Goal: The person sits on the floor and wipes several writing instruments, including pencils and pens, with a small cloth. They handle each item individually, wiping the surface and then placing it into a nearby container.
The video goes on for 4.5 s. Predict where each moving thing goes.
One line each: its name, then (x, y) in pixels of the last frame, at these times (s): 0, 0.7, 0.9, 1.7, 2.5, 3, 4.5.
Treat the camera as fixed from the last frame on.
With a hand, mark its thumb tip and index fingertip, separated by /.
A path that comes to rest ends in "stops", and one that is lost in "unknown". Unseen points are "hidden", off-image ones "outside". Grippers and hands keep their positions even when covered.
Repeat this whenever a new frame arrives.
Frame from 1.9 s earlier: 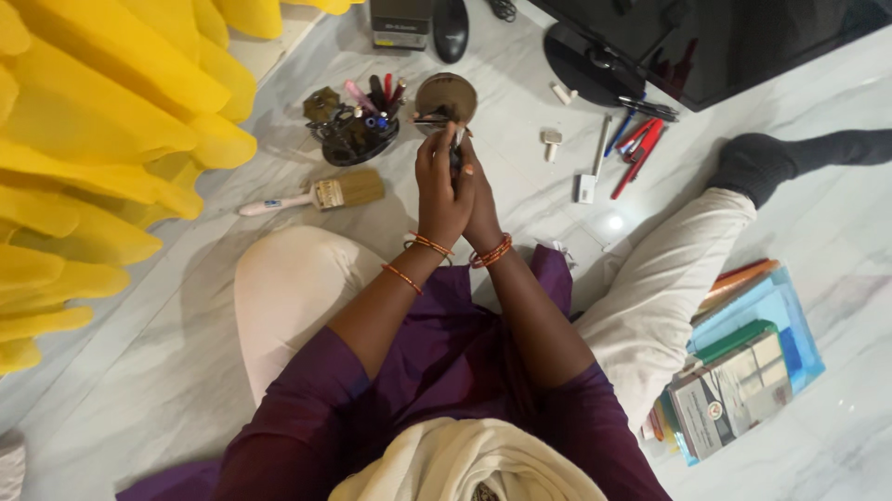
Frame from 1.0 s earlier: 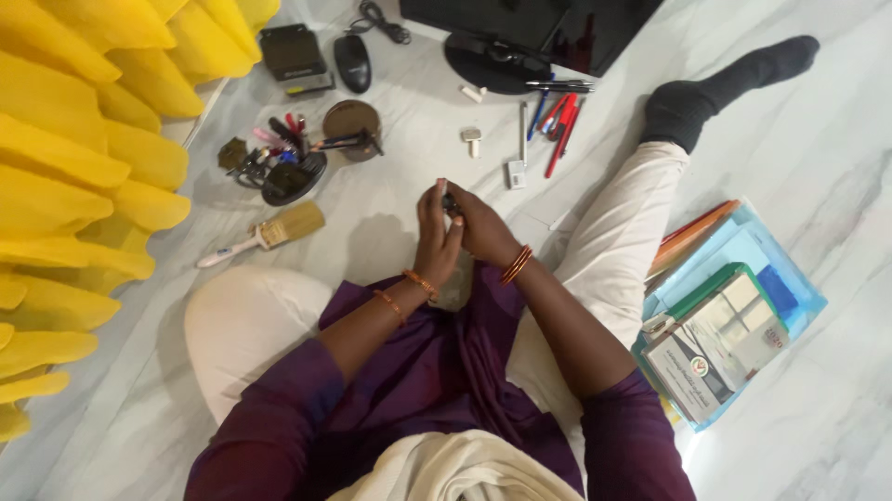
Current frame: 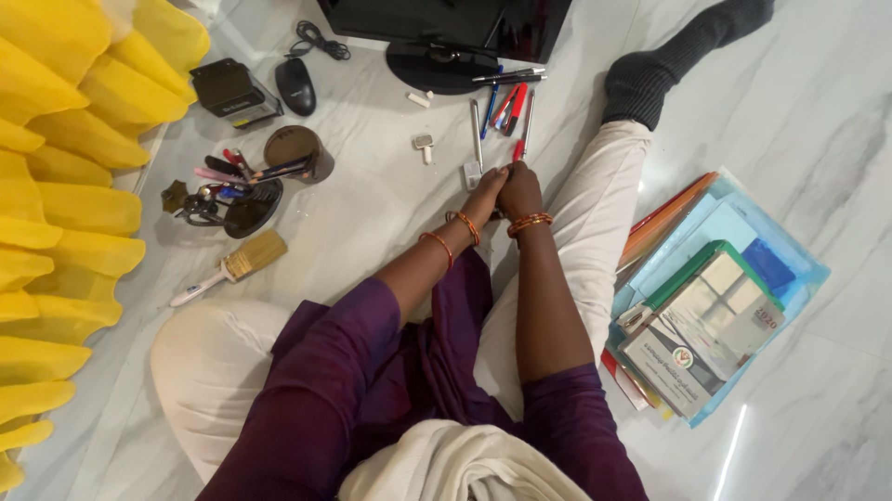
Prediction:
small patterned cloth: hidden (435, 207) (425, 211) (438, 218) (420, 221) (418, 221) (371, 241)
red pen: (521, 143) (389, 188) (412, 201) (433, 254) (424, 248) (432, 221) (359, 226)
left hand: (502, 170)/(511, 179) (385, 216)/(397, 207) (394, 222)/(415, 234) (420, 266)/(421, 288) (418, 259)/(430, 268) (415, 254)/(429, 271) (360, 216)/(374, 216)
right hand: (497, 171)/(506, 169) (425, 189)/(424, 175) (434, 184)/(433, 163) (445, 172)/(423, 186) (435, 180)/(420, 189) (427, 184)/(413, 195) (371, 241)/(377, 230)

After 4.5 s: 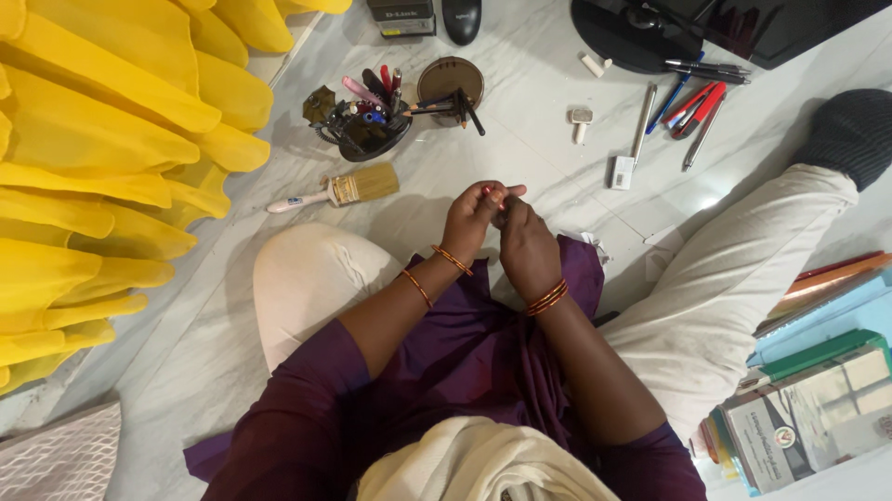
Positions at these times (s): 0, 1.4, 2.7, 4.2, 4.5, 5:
small patterned cloth: (500, 218) (530, 245) (494, 157) (621, 241) (634, 222) (638, 176)
red pen: (492, 198) (509, 193) (446, 91) stops
silver pen: (643, 121) (643, 121) (643, 121) (692, 139) (678, 141) (602, 161)
left hand: (499, 188)/(507, 191) (511, 193)/(519, 182) (502, 157)/(487, 120) (677, 152)/(679, 164) (668, 146)/(671, 138) (569, 176)/(584, 181)
right hand: (502, 219)/(510, 208) (534, 199)/(527, 188) (502, 169)/(507, 112) (666, 155)/(683, 147) (683, 152)/(695, 136) (664, 167)/(680, 134)

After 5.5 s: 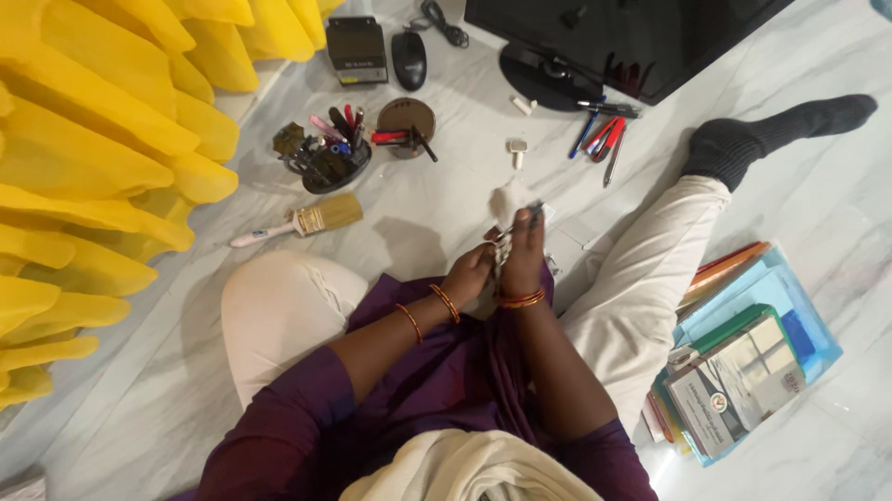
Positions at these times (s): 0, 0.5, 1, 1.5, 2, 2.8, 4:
small patterned cloth: (507, 223) (497, 239) (478, 238) (459, 262) (467, 277) (452, 240) (477, 226)
silver pen: (499, 237) (503, 227) (499, 208) (458, 226) (439, 218) (414, 179) hidden
left hand: (490, 250)/(498, 255) (480, 248)/(486, 254) (471, 249)/(479, 251) (456, 208)/(463, 210) (419, 179)/(431, 184) (411, 171)/(417, 165) (479, 219)/(460, 174)
right hand: (524, 212)/(518, 210) (525, 206)/(508, 216) (493, 216)/(485, 227) (456, 237)/(463, 239) (456, 247)/(456, 258) (469, 221)/(465, 199) (476, 212)/(472, 175)

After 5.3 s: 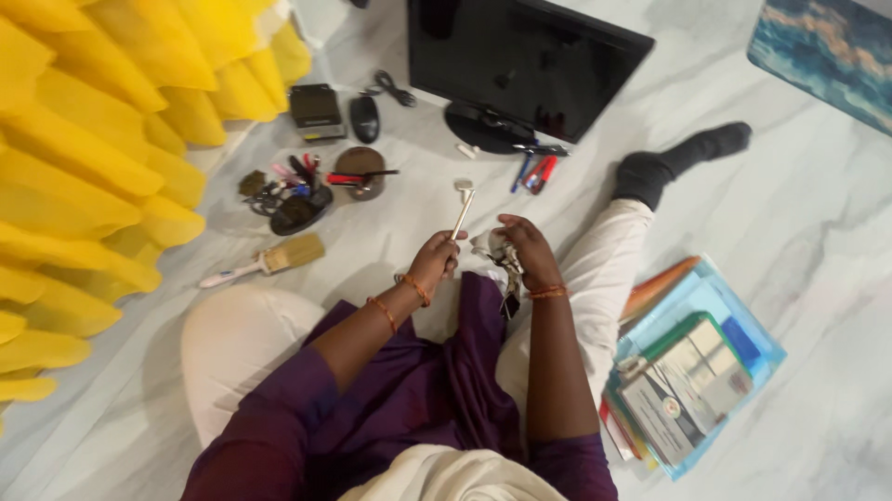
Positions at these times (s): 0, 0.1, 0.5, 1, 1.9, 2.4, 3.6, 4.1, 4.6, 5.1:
small patterned cloth: (499, 255) (496, 247) (441, 248) (450, 246) (414, 273) (414, 276) (359, 178) (435, 227) (529, 226) (494, 244)
slim silver pen: (461, 216) (456, 223) (443, 261) (442, 273) (417, 243) (394, 242) (358, 191) hidden hidden hidden
red stapler: (539, 173) (539, 173) (539, 173) (539, 173) (539, 173) (539, 173) (539, 173) (539, 173) (539, 186) (487, 221)
left hand: (455, 244)/(466, 239) (443, 257)/(456, 254) (440, 284)/(445, 276) (438, 286)/(444, 299) (417, 284)/(419, 283) (389, 235)/(399, 244) (374, 213)/(359, 181) (436, 260)/(429, 220) (533, 194)/(536, 192) (478, 232)/(480, 225)
right hand: (510, 226)/(500, 220) (515, 216)/(500, 207) (451, 231)/(450, 219) (461, 219)/(442, 217) (419, 245)/(422, 255) (407, 259)/(405, 255) (372, 178)/(368, 167) (434, 227)/(433, 210) (540, 214)/(543, 188) (506, 236)/(499, 221)

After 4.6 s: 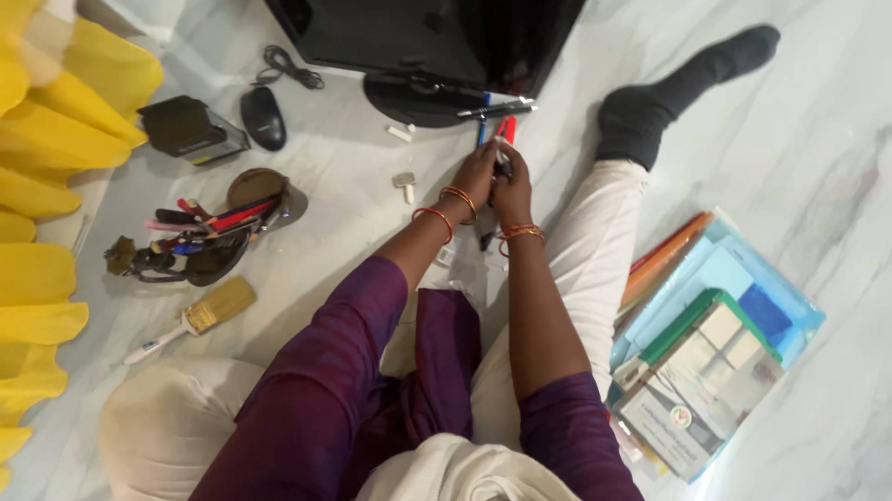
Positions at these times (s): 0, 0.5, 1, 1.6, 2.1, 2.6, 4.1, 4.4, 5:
small patterned cloth: (493, 195) (456, 224) (370, 296) (328, 289) (352, 297) (349, 303) (342, 262) (342, 274) (383, 276)
red stapler: (506, 135) (449, 193) (365, 269) (363, 254) (322, 265) (330, 264) hidden (373, 244) (380, 277)
left hand: (494, 153)/(499, 147) (437, 211)/(440, 201) (363, 313)/(366, 272) (347, 276)/(371, 271) (317, 277)/(340, 261) (326, 278)/(340, 259) (331, 289)/(375, 277) (342, 296)/(371, 272) (371, 289)/(389, 288)
right hand: (504, 178)/(503, 145) (467, 213)/(458, 195) (386, 292)/(357, 273) (348, 298)/(327, 275) (347, 298)/(349, 284) (338, 301)/(337, 285) (338, 294)/(333, 281) (342, 293)/(332, 272) (374, 272)/(379, 250)

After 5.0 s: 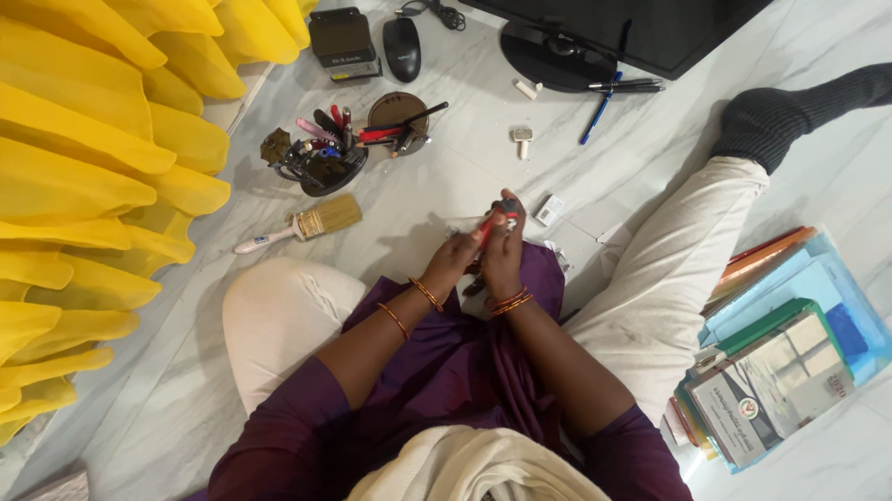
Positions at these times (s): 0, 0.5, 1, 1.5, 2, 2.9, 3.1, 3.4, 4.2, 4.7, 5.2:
small patterned cloth: (502, 223) (515, 203) (486, 247) (438, 197) (425, 167) (470, 226) (509, 257) (498, 240) (486, 266) (486, 254) (462, 197)
red stapler: (489, 225) (489, 230) (464, 197) (423, 174) (397, 122) (382, 136) stops
small blue and white eraser: hidden hidden hidden hidden (419, 252) hidden hidden hidden hidden (488, 221) (436, 168)
left hand: (481, 234)/(490, 239) (478, 233)/(487, 229) (460, 214)/(453, 196) (416, 194)/(409, 157) (412, 185)/(367, 137) (438, 196)/(429, 182) (472, 241)/(466, 231) (460, 242)/(458, 233) (493, 235)/(504, 234) (489, 232)/(493, 227) (443, 185)/(438, 163)
right hand: (499, 216)/(502, 198) (534, 211)/(508, 189) (507, 218)/(505, 210) (415, 180)/(434, 162) (406, 121)/(421, 107) (483, 179)/(487, 173) (515, 219)/(532, 217) (507, 227)/(516, 208) (516, 207)/(497, 211) (501, 214)/(487, 211) (451, 175)/(455, 160)

